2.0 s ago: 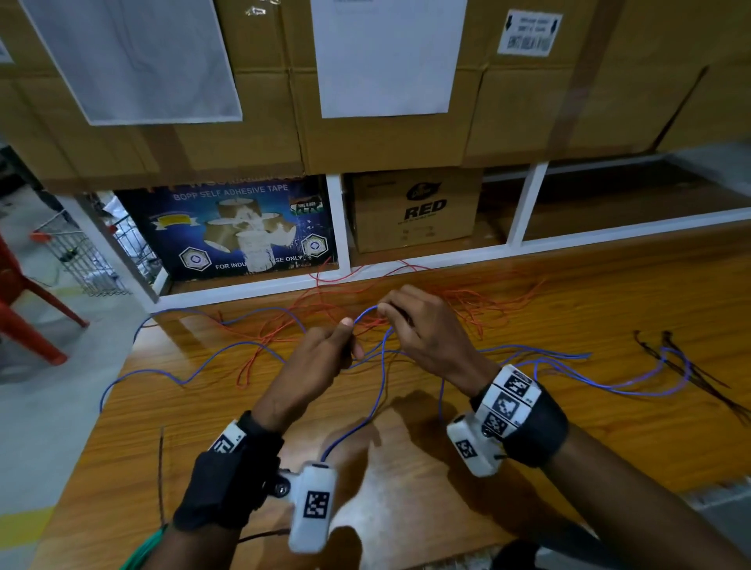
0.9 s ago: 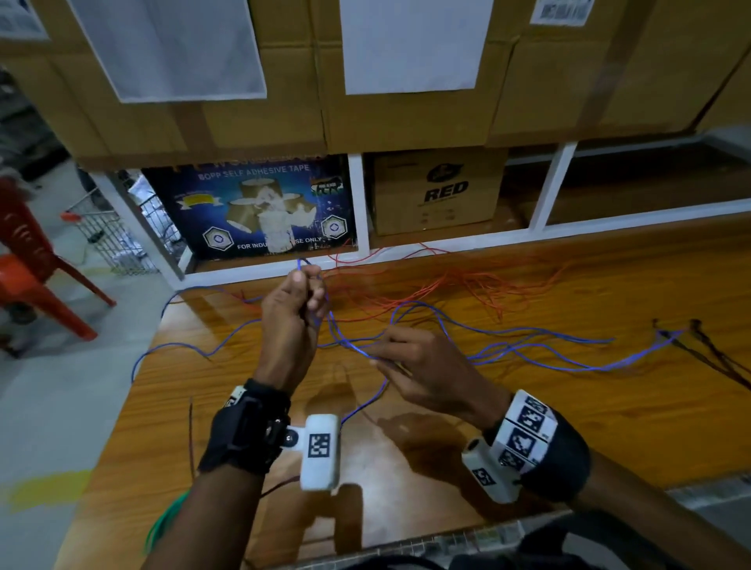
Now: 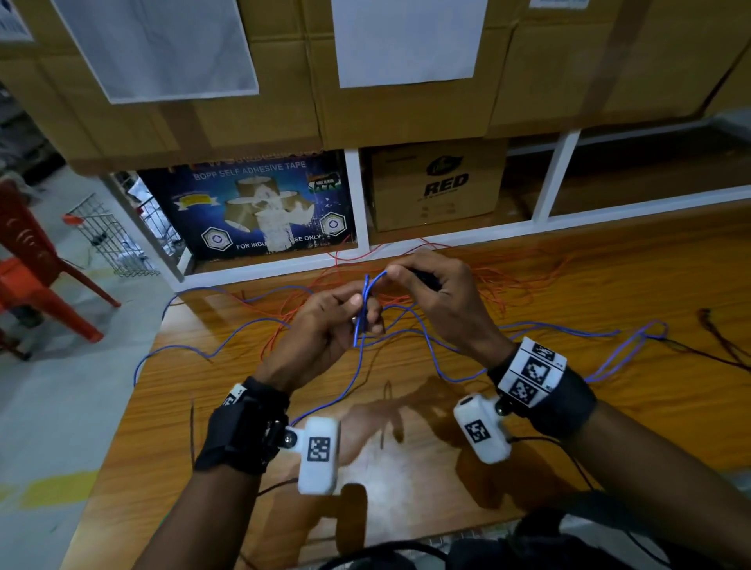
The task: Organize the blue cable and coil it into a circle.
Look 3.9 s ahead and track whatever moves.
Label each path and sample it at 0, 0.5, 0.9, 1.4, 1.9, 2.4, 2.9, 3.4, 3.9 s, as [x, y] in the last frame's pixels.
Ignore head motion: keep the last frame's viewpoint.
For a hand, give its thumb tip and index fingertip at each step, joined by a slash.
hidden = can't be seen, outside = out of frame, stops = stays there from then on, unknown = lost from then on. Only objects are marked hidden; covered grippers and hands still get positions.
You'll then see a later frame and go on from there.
long blue cable: [364, 306] [371, 283] [356, 276] [373, 288] [353, 267] [353, 287] [356, 287] [351, 283] [357, 267]
left hand: [361, 296]/[388, 287] [366, 290]/[386, 289] [366, 303]/[382, 268] [354, 313]/[358, 275] [342, 280]/[350, 280] [368, 291]/[373, 267] [375, 299]/[370, 267] [349, 290]/[355, 276] [357, 276]/[367, 272]
right hand: [393, 269]/[386, 277] [392, 266]/[391, 269] [375, 249]/[372, 249] [372, 259]/[359, 270] [371, 265]/[366, 285] [377, 267]/[368, 281] [373, 268]/[365, 285] [373, 271]/[363, 280] [384, 269]/[371, 285]

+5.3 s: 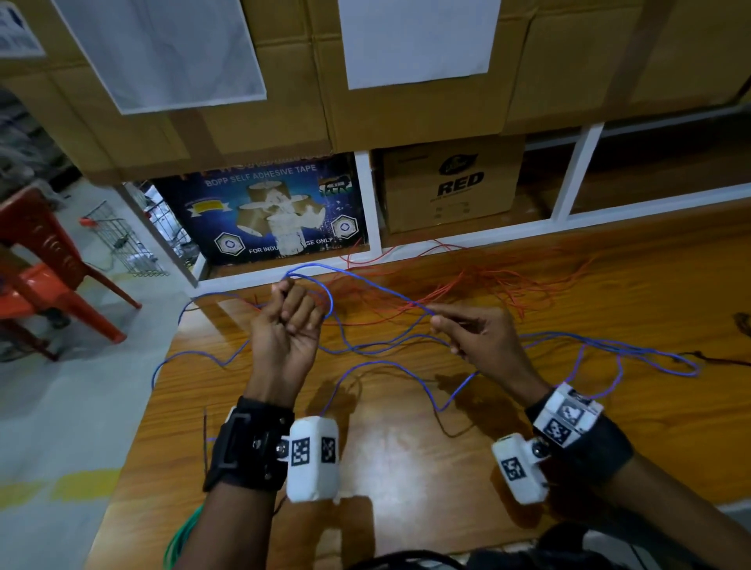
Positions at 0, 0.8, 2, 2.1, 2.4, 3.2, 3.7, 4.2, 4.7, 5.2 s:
long blue cable: [352, 277] [364, 328] [319, 295] [321, 265] [327, 270] [367, 302] [301, 290] [317, 294] [365, 328] [390, 369]
left hand: [284, 286]/[286, 290] [359, 308]/[371, 337] [271, 281]/[270, 296] [253, 278]/[251, 291] [256, 285]/[254, 299] [332, 278]/[335, 307] [253, 277]/[248, 297] [268, 275]/[285, 291] [346, 294]/[350, 326] [360, 338]/[354, 372]
right hand: [437, 320]/[431, 308] [382, 310]/[377, 312] [414, 330]/[406, 294] [426, 301]/[422, 297] [485, 277]/[465, 300] [375, 277]/[369, 284] [412, 289]/[402, 274] [373, 359]/[381, 362] [354, 331]/[367, 317] [416, 353]/[405, 338]

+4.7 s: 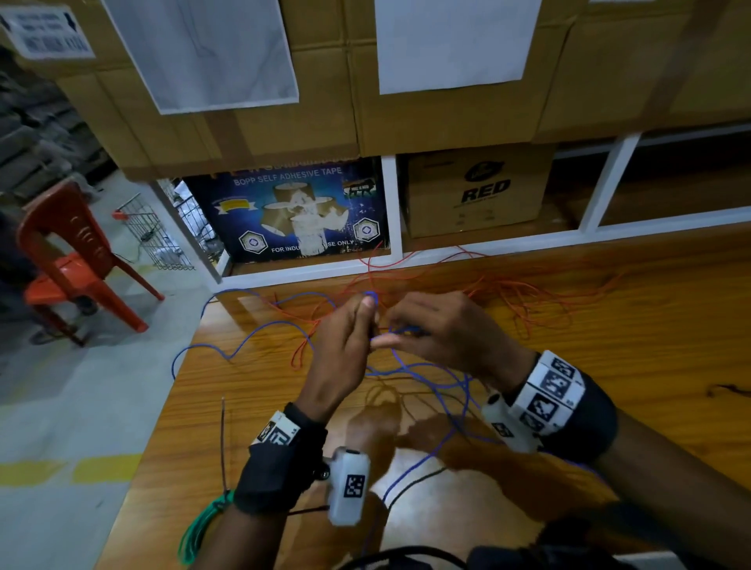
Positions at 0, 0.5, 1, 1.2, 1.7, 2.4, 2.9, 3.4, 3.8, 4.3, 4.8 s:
long blue cable: [387, 334] [409, 376] [421, 365] [413, 366] [409, 363] [422, 346] [403, 334] [389, 311] [433, 308] [349, 257] [386, 258]
left hand: [369, 298]/[371, 331] [381, 343]/[372, 376] [389, 374]/[369, 395] [388, 364]/[378, 391] [386, 359]/[381, 389] [388, 349]/[386, 380] [366, 322]/[372, 352] [358, 274]/[370, 303] [333, 248]/[346, 275] [302, 221]/[322, 241] [343, 222]/[362, 243]
right hand: [376, 336]/[389, 322] [435, 361]/[425, 345] [502, 224]/[494, 218] [487, 256]/[482, 249] [414, 356]/[396, 351] [423, 326]/[409, 320] [448, 322]/[421, 274] [448, 320]/[429, 303] [493, 225]/[481, 227] [505, 354]/[486, 304] [461, 305]/[461, 313]

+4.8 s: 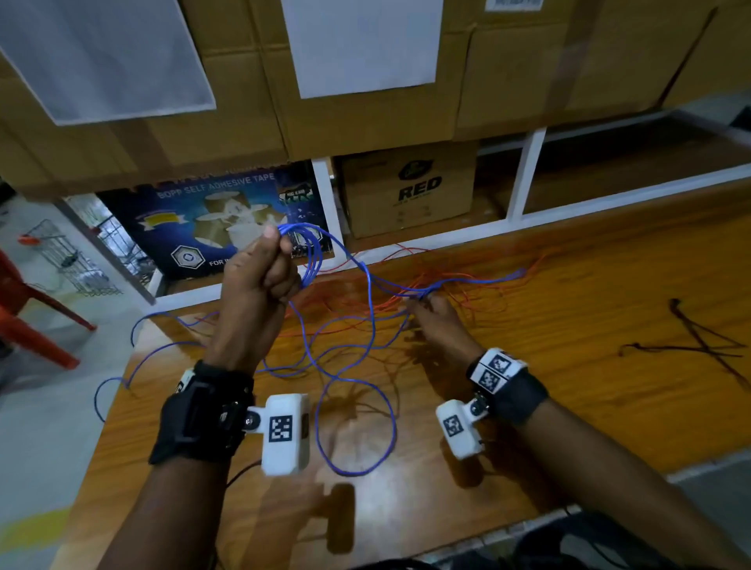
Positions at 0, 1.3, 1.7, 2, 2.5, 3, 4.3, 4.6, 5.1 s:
long blue cable: [317, 261] [339, 236] [336, 234] [325, 229] [332, 271] [360, 327] [330, 336] [316, 333] [286, 323]
left hand: [269, 229]/[289, 248] [297, 204]/[315, 221] [289, 196]/[309, 217] [268, 194]/[288, 214] [291, 237]/[311, 259] [338, 291]/[353, 321] [299, 299]/[305, 327] [266, 303]/[271, 325] [231, 300]/[238, 318]
right hand: [403, 299]/[404, 307] [354, 299]/[365, 275] [360, 293]/[361, 315] [373, 235]/[355, 292] [347, 374]/[343, 424] [379, 307]/[388, 315] [349, 335]/[342, 294] [365, 331]/[375, 353] [407, 353]/[399, 350]

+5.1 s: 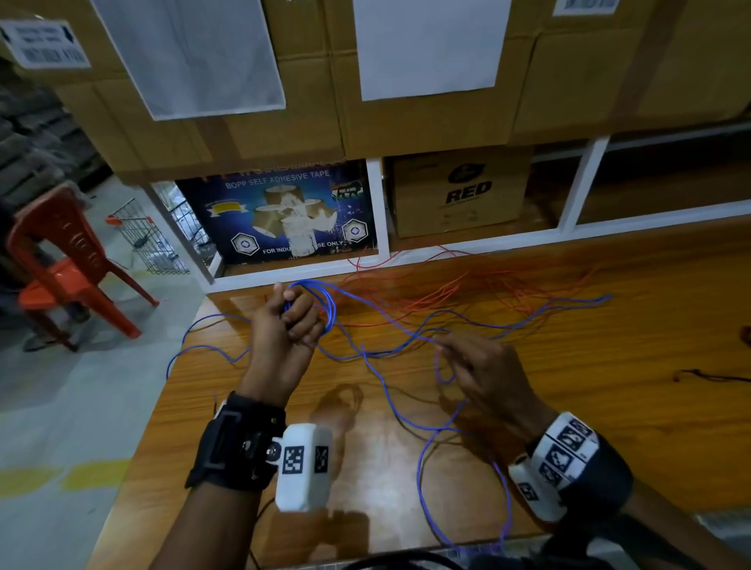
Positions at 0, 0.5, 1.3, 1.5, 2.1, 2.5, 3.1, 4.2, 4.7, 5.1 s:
long blue cable: [332, 308] [381, 320] [417, 354] [409, 339] [404, 338] [378, 322] [366, 328] [317, 302] [339, 305] [381, 301]
left hand: [286, 282]/[291, 298] [355, 291]/[364, 315] [389, 314]/[391, 337] [393, 314]/[400, 336] [374, 309]/[371, 328] [341, 298]/[335, 317] [341, 305]/[338, 331] [269, 284]/[271, 304] [298, 278]/[296, 300] [343, 264]/[349, 291]
right hand: [444, 349]/[436, 345] [384, 353]/[383, 352] [412, 306]/[420, 339] [423, 308]/[412, 331] [422, 348]/[427, 331] [443, 356]/[425, 334] [392, 380]/[399, 371] [505, 350]/[502, 365] [503, 338]/[496, 335] [433, 281]/[417, 263]

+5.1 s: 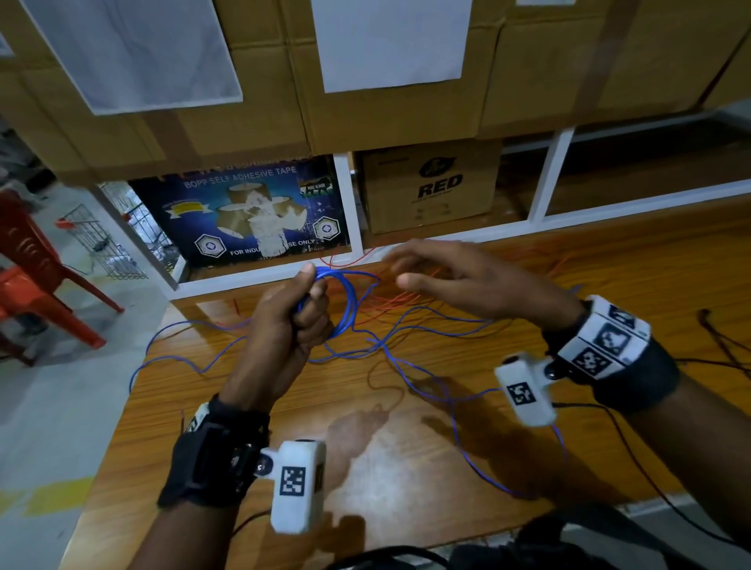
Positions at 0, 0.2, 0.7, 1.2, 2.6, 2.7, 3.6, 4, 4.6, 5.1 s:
long blue cable: [350, 306] [352, 298] [326, 303] [301, 303] [380, 328] [381, 330] [309, 311] [318, 319] [381, 345] [337, 334]
left hand: [308, 268]/[315, 297] [304, 259]/[312, 290] [267, 279]/[272, 298] [247, 281]/[257, 297] [365, 322]/[380, 349] [363, 323]/[381, 351] [260, 300]/[261, 318] [275, 302]/[284, 321] [353, 321]/[366, 358] [296, 310]/[297, 338]
right hand: [403, 282]/[387, 263] [362, 275]/[366, 289] [400, 303]/[387, 299] [398, 361]/[386, 356] [384, 292]/[390, 324] [381, 293]/[397, 332] [431, 345]/[420, 329] [394, 394]/[398, 397] [367, 325]/[379, 321] [416, 309]/[415, 327]

